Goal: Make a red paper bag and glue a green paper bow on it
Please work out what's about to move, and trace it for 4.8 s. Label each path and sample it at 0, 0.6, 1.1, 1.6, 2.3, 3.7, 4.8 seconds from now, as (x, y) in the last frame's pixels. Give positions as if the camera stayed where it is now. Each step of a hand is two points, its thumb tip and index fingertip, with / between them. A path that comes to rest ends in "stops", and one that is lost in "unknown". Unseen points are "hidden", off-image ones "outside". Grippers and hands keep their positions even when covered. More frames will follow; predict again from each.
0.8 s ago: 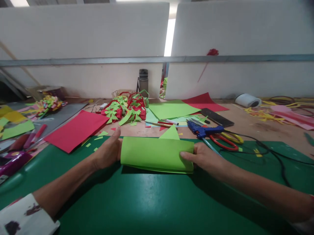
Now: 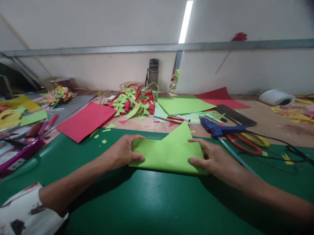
left hand: (145, 159)/(146, 141) (145, 158)/(148, 135) (142, 158)/(143, 130) (143, 158)/(145, 134) (140, 155)/(142, 132) (152, 167)/(174, 173) (154, 170)/(172, 175)
right hand: (189, 157)/(186, 142) (189, 158)/(187, 140) (188, 158)/(186, 140) (196, 166)/(188, 142) (198, 167)/(193, 139) (196, 176)/(172, 169) (196, 182)/(178, 175)

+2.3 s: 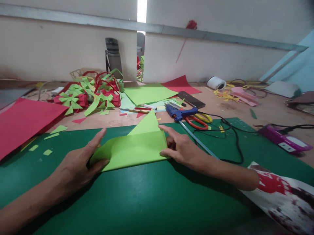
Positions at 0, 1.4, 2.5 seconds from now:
left hand: (104, 155)/(102, 129) (116, 165)/(139, 165) (117, 169)/(137, 168)
right hand: (162, 151)/(157, 126) (161, 161)/(137, 161) (162, 165)/(144, 165)

